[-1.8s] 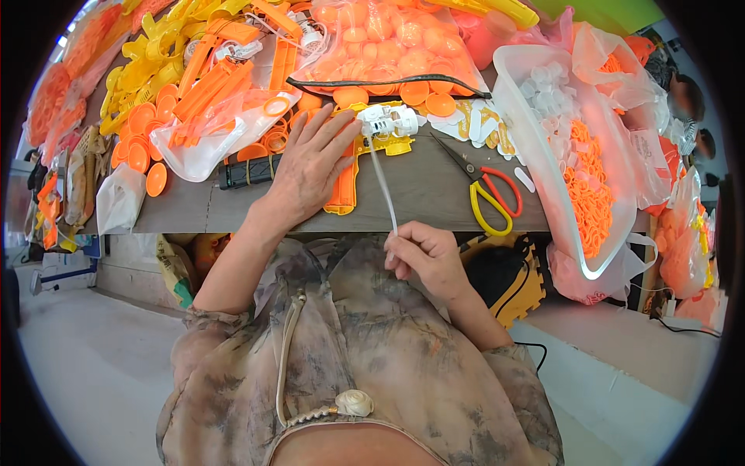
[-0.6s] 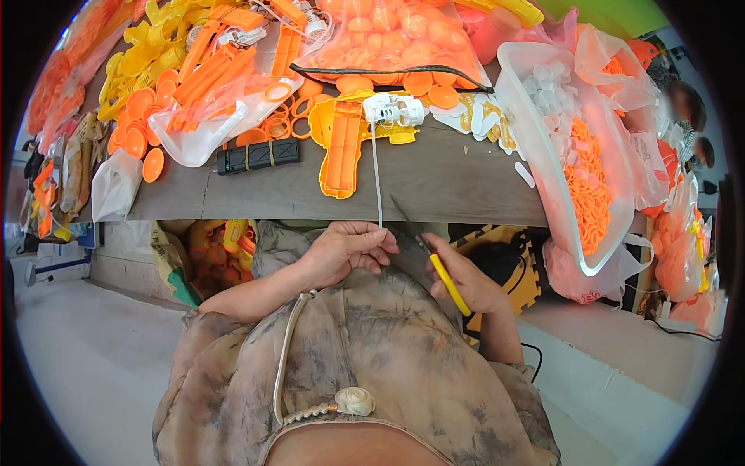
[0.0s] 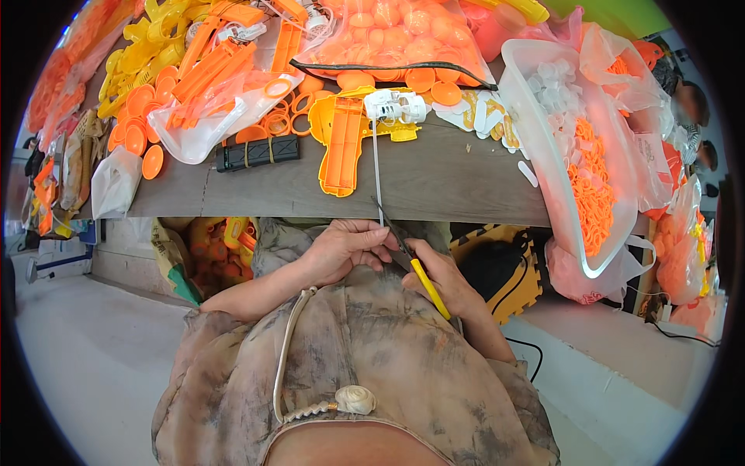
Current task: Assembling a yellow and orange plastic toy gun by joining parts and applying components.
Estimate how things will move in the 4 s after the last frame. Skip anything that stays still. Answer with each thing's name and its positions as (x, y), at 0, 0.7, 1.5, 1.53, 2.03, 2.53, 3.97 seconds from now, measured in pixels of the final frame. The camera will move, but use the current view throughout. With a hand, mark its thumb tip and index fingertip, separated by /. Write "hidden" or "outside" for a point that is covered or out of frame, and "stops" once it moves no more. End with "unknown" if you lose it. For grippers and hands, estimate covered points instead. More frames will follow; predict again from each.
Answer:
scissors with red and yellow handles: (413, 261) (469, 231) (494, 174) stops
thin clear plastic tube: (377, 172) (374, 167) (373, 160) (373, 159) (414, 177) (411, 160) (399, 138)
short clear tube offcut: hidden (340, 230) (117, 184) (127, 183) hidden hidden hidden
left hand: (379, 229)/(391, 240) (331, 243)/(335, 237) (125, 164)/(119, 154) (138, 156)/(133, 145) (400, 184)/(406, 173) (397, 166)/(396, 158) (394, 142)/(388, 141)
right hand: (398, 280)/(404, 246) (454, 254)/(464, 216) (372, 210)/(386, 195) (373, 208)/(386, 195) (426, 180)/(427, 168) (545, 111)/(548, 113) (429, 132)/(410, 110)

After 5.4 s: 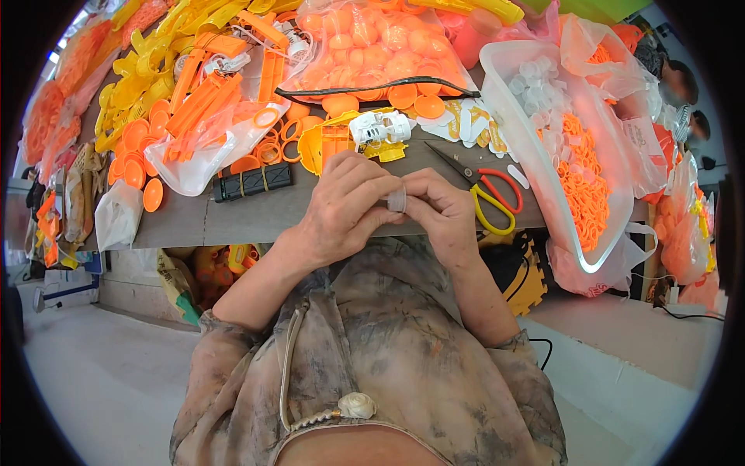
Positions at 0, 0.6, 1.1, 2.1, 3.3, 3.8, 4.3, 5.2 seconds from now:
yellow and orange toy gun body: (342, 140) (342, 140) (342, 140) (344, 165) (339, 154) (340, 150) stops
thin clear plastic tube: (383, 200) (416, 164) (408, 164) (395, 173) (385, 162) (388, 147) (379, 141) (386, 140)
small translucent plastic cap: (396, 199) (388, 150) (385, 144) (388, 149) (383, 136) (379, 133) (375, 125) (375, 125)
left hand: (393, 213)/(397, 185) (385, 167)/(387, 136) (381, 168)/(383, 134) (377, 149)/(395, 142) (379, 136)/(388, 125) (375, 133)/(384, 120) (366, 124)/(378, 111) (366, 121)/(383, 111)
right hand: (402, 202)/(395, 194) (445, 178)/(436, 175) (393, 144)/(393, 150) (403, 161)/(394, 147) (392, 172)/(391, 136) (389, 174)/(389, 133) (375, 177)/(385, 127) (371, 175)/(383, 126)

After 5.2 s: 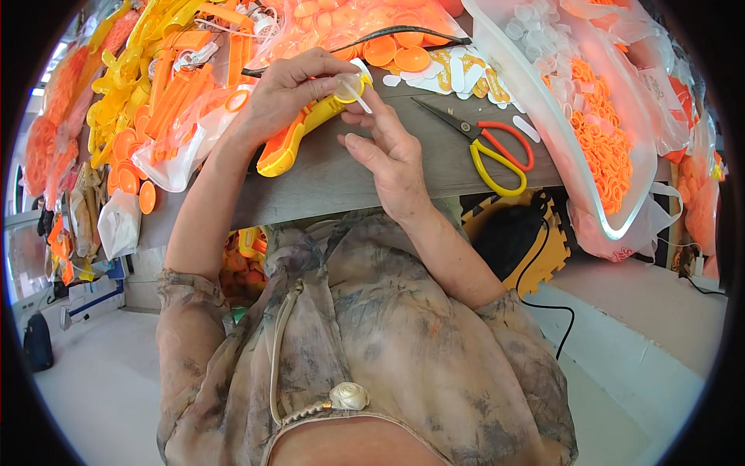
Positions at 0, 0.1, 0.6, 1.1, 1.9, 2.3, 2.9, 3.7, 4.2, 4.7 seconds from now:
yellow and orange toy gun body: (309, 118) (308, 118) (307, 122) (307, 132) (326, 134) (328, 124) (311, 124) stops
thin clear plastic tube: (361, 101) (363, 104) (359, 108) (369, 115) hidden hidden (378, 140) stops
small translucent plastic cap: (348, 87) (349, 89) (345, 93) (344, 98) hidden hidden (364, 114) stops
orange ring trigger: hidden hidden hidden hidden hidden hidden hidden (344, 137) (324, 216) (331, 136)
left hand: (337, 84)/(356, 71) (339, 86)/(357, 73) (344, 105)/(358, 78) (346, 107)/(353, 84) (355, 131)/(374, 96) (344, 134)/(368, 88) (315, 173)/(299, 125) (345, 161)/(345, 135) (319, 215)/(323, 199) (329, 183)/(314, 117)
right hand: (350, 141)/(359, 87) (350, 142)/(359, 88) (353, 145)/(358, 91) (356, 144)/(360, 94) (358, 127)/(381, 91) (359, 114)/(390, 78) (576, 119)/(580, 118) (362, 132)/(360, 134) (356, 218)/(345, 215) (351, 151)/(356, 145)

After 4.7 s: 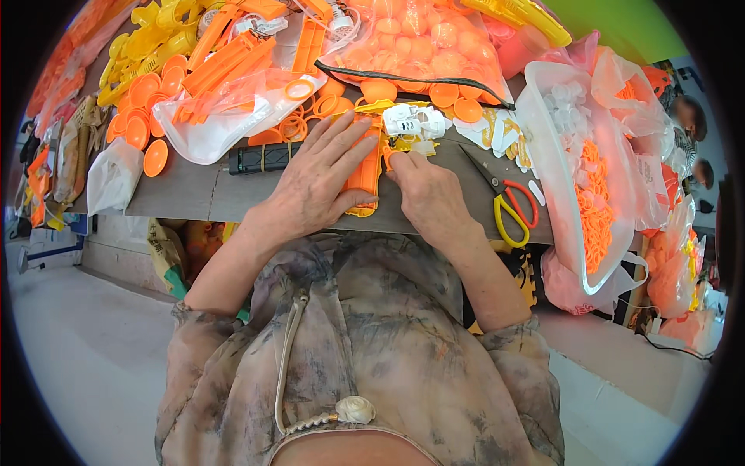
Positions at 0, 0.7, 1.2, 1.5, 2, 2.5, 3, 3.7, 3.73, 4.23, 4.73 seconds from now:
orange ring trigger: (388, 158) (386, 165) (396, 164) (396, 164) (396, 164) (399, 162) (397, 161) (399, 165) (399, 165) (400, 171) (395, 172)
black battery pack with rubber band: (263, 158) (263, 158) (279, 155) (272, 161) (328, 73) (350, 71) (330, 77) (308, 77) (309, 78) (342, 82) (359, 81)
left hand: (369, 201)/(378, 135) (376, 196)/(382, 149) (287, 180)/(287, 143) (277, 176)/(272, 140) (340, 67)/(329, 64) (359, 94)/(342, 53) (338, 105)/(322, 54) (318, 98)/(298, 44) (318, 98)/(299, 44) (348, 108)/(333, 59) (372, 109)/(353, 59)
right hand: (394, 176)/(401, 172) (395, 180)/(399, 171) (392, 207)/(403, 176) (366, 229)/(376, 183) (363, 224)/(373, 186) (360, 223)/(370, 185) (344, 224)/(359, 185) (349, 215)/(357, 190) (348, 215)/(358, 190) (347, 229)/(363, 194) (357, 230)/(369, 193)

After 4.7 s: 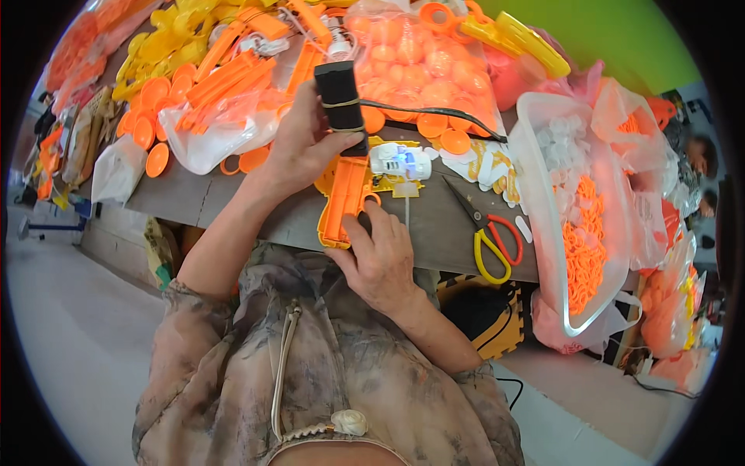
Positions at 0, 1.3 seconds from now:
black battery pack with rubber band: (342, 108) (366, 109)
left hand: (356, 136)/(341, 85) (373, 144)/(356, 90)

